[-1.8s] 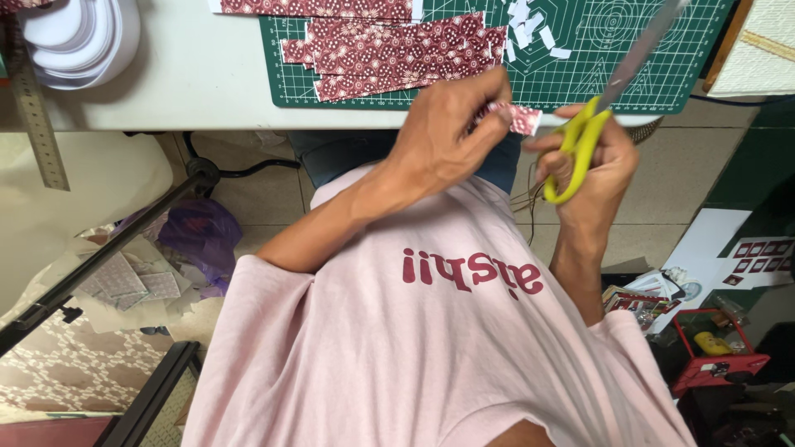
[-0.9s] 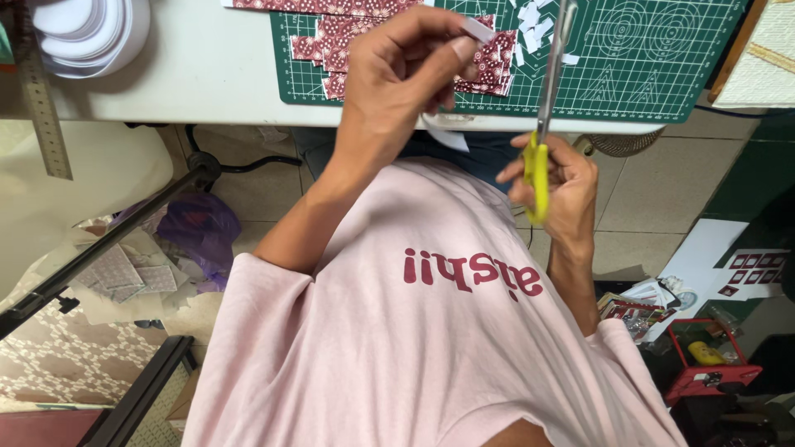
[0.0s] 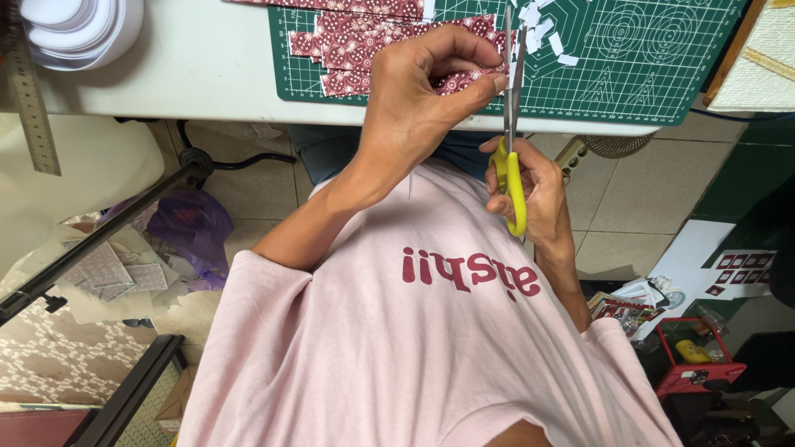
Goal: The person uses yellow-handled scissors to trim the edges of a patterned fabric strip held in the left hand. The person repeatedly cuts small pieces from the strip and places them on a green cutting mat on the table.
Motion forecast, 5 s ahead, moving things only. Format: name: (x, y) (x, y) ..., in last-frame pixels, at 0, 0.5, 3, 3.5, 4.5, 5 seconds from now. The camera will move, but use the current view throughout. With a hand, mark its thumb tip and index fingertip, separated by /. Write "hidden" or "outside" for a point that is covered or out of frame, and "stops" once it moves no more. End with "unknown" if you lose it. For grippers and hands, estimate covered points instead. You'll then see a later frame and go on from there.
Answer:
yellow-handled scissors: (511, 129) (510, 128) (537, 123) (517, 131) stops
red patterned fabric strip: hidden hidden (388, 15) (466, 78) stops
left hand: (499, 78)/(497, 58) (499, 77)/(498, 59) (420, 15)/(431, 12) (514, 61)/(516, 62) (513, 68)/(512, 72) (511, 65)/(513, 70)
right hand: (483, 210)/(486, 152) (479, 195)/(487, 156) (506, 183)/(503, 140) (497, 205)/(481, 149) (482, 187)/(489, 155) (482, 183)/(491, 161)

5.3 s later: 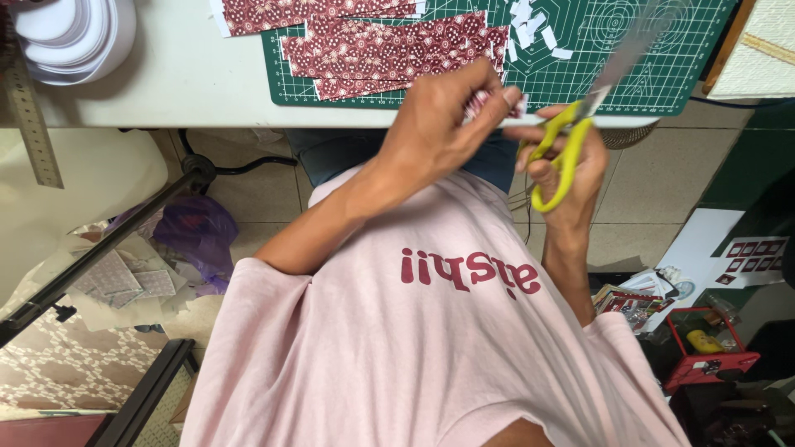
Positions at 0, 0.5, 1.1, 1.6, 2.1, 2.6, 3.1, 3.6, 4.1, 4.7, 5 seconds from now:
yellow-handled scissors: (589, 107) (693, 102) (508, 129) (502, 130) (501, 127) (501, 127) (554, 112) (531, 116) (520, 117) (508, 130) (509, 127)
red patterned fabric strip: (479, 104) (513, 112) (424, 73) (452, 91) (449, 88) (449, 87) (225, 71) hidden hidden hidden hidden
red patterned fabric strip: hidden hidden hidden hidden hidden hidden hidden (331, 16) (384, 42) (452, 75) (454, 81)
left hand: (512, 95)/(497, 105) (479, 108)/(470, 101) (466, 49)/(466, 55) (493, 79)/(487, 81) (491, 78)/(487, 80) (492, 79)/(484, 85) (365, 17)/(358, 13) unknown
right hand: (529, 159)/(538, 117) (592, 131)/(633, 98) (482, 204)/(482, 150) (482, 202)/(477, 155) (473, 194)/(477, 157) (471, 188)/(480, 161) (517, 154)/(521, 136) (496, 167)/(505, 144) (488, 173)/(496, 146) (485, 205)/(474, 149) (483, 200)/(479, 147)

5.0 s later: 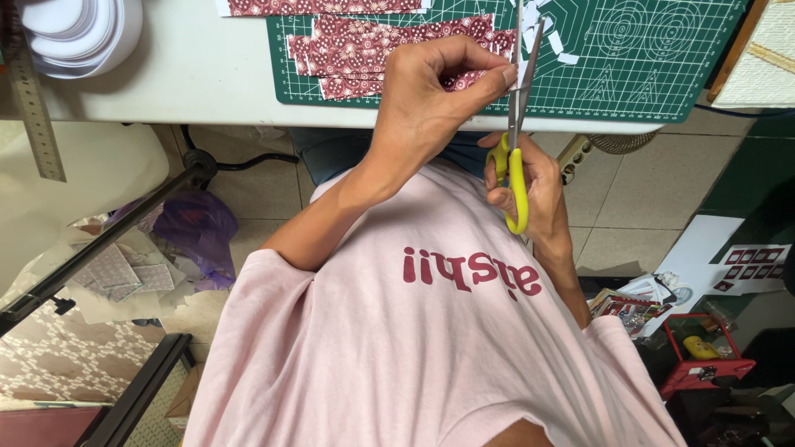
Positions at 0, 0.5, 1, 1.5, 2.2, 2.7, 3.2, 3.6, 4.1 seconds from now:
yellow-handled scissors: (514, 127) (515, 126) (516, 125) (604, 104) (555, 131) (509, 131) stops
red patterned fabric strip: (460, 81) (460, 80) (461, 78) (488, 141) (459, 92) (440, 79) (452, 87) stops
left hand: (506, 73)/(507, 66) (506, 70)/(507, 65) (508, 70)/(508, 67) (526, 149)/(537, 133) (437, 38)/(444, 28) (486, 64)/(488, 62) (495, 76)/(496, 69) stops
right hand: (488, 199)/(483, 147) (481, 191)/(487, 153) (481, 185)/(491, 155) (533, 149)/(564, 113) (501, 173)/(524, 138) (491, 216)/(477, 150) (482, 207)/(478, 147) (479, 209)/(479, 147) (478, 198)/(481, 150)

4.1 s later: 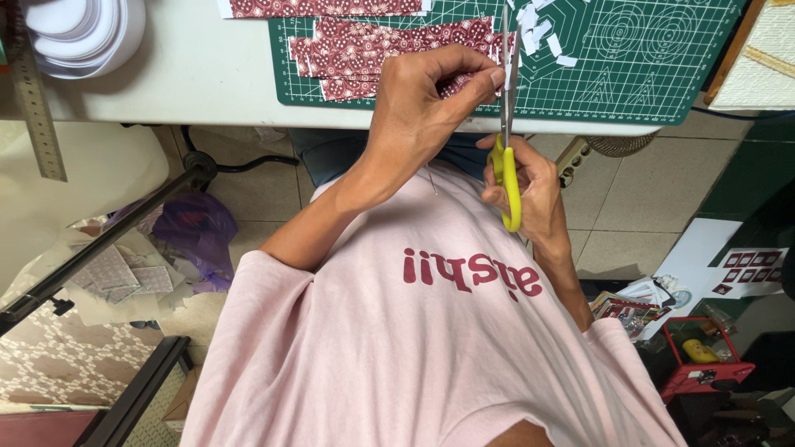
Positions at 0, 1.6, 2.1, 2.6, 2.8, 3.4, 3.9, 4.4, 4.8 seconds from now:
yellow-handled scissors: (507, 127) (552, 107) (516, 118) (524, 118) (527, 127) (517, 125) (515, 125) (514, 125) (524, 123)
red patterned fabric strip: hidden hidden (335, 0) (379, 6) (432, 49) (465, 77) (465, 80) (459, 76) (467, 76)
right hand: (478, 197)/(481, 149) (510, 154)/(526, 126) (485, 174)/(496, 142) (496, 178)/(501, 139) (505, 202)/(492, 142) (496, 202)/(481, 142) (492, 197)/(483, 140) (479, 184)/(487, 154) (491, 176)/(500, 156)

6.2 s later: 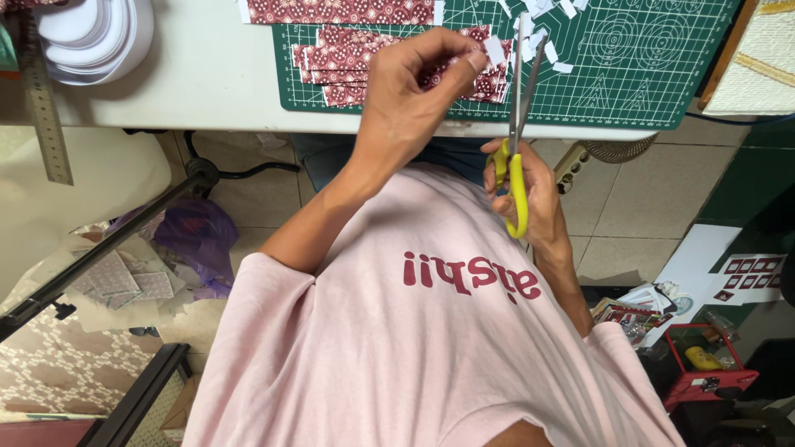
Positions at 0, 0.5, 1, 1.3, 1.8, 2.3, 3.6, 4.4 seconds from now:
yellow-handled scissors: (515, 133) (506, 133) (506, 133) (505, 133) (505, 131) (507, 133) (524, 119) (597, 162)
red patterned fabric strip: (435, 77) (456, 91) (456, 91) (455, 90) (453, 87) (456, 92) hidden hidden
left hand: (481, 58)/(485, 58) (498, 82)/(495, 81) (498, 83)/(493, 88) (499, 82)/(493, 87) (498, 79)/(495, 83) (501, 82)/(498, 90) unknown
right hand: (493, 207)/(486, 150) (489, 204)/(479, 155) (481, 201)/(480, 156) (482, 204)/(480, 154) (477, 194)/(482, 160) (480, 191)/(486, 162) (492, 167)/(500, 144) (557, 216)/(559, 164)

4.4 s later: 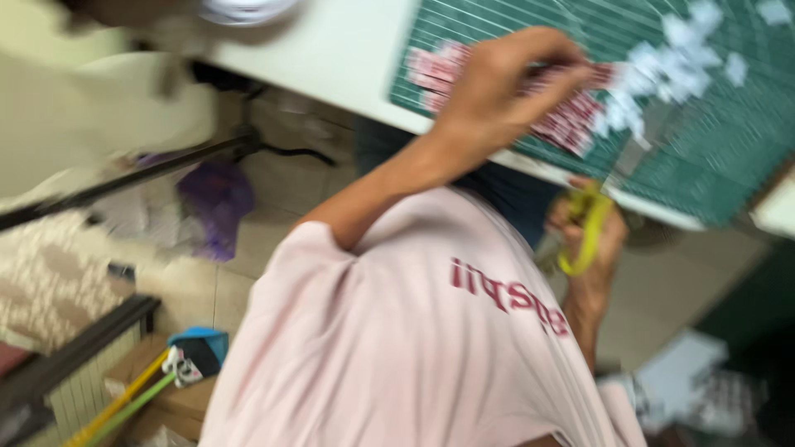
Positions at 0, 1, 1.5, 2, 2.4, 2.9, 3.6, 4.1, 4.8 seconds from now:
yellow-handled scissors: (611, 181) (539, 146) (540, 145) (535, 146) (536, 146) (618, 130) (543, 161) (541, 154) (534, 152)
red patterned fabric strip: (547, 77) (495, 100) (494, 103) (490, 100) (491, 103) (529, 152) (496, 125) (487, 100) (491, 106)
left hand: (584, 79)/(583, 63) (542, 91)/(543, 83) (540, 95)/(542, 89) (536, 92)/(540, 86) (538, 95)/(541, 89) (555, 153)/(540, 148) (495, 54)/(499, 54) (535, 91)/(546, 73) (537, 104)/(541, 85)
right hand: (570, 229)/(572, 181) (516, 205)/(506, 155) (516, 203)/(507, 155) (498, 199)/(507, 169) (501, 194)/(509, 172) (559, 167)/(581, 129) (514, 205)/(530, 170) (523, 220)/(508, 171) (509, 213)/(502, 169)

